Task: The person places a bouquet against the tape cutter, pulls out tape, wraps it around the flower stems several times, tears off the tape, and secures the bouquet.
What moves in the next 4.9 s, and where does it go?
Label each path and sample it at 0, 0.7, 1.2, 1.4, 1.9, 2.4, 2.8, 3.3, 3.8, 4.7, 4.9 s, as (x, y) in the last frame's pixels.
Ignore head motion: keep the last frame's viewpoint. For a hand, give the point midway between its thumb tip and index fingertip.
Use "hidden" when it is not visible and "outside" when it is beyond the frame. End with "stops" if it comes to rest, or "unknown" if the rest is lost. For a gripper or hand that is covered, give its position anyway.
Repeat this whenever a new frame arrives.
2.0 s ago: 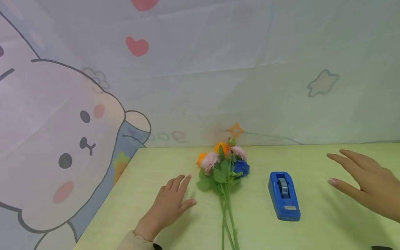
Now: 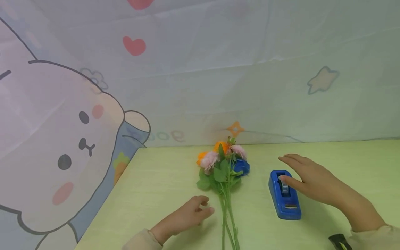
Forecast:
left hand: (216, 197) (218, 198) (217, 197) (217, 193) (219, 189) (227, 191) (233, 189) (233, 192) stops
right hand: (278, 165) (261, 168) (243, 177) (239, 184) (233, 195) (233, 197) (228, 205) (228, 209) stops

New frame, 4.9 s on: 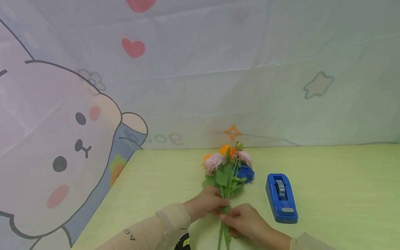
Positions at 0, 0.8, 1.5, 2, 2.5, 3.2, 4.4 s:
bouquet of artificial flowers: (227, 178) (228, 178) (232, 178) (235, 178) (236, 176) (239, 174) (263, 168)
left hand: (232, 197) (230, 196) (231, 195) (235, 197) (233, 195) (236, 196) (247, 187)
right hand: (227, 214) (221, 232) (223, 234) (221, 233) (231, 196) (228, 192) (240, 183)

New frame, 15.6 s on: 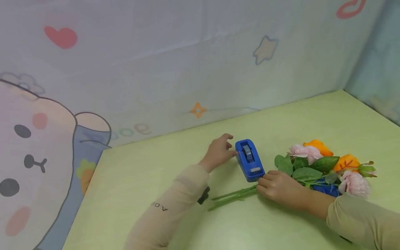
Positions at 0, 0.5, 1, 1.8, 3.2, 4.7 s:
bouquet of artificial flowers: (307, 174) (307, 174) (308, 172) (314, 169) (312, 166) (310, 166)
left hand: (238, 145) (250, 186) (249, 189) (249, 187) (247, 184) (248, 181)

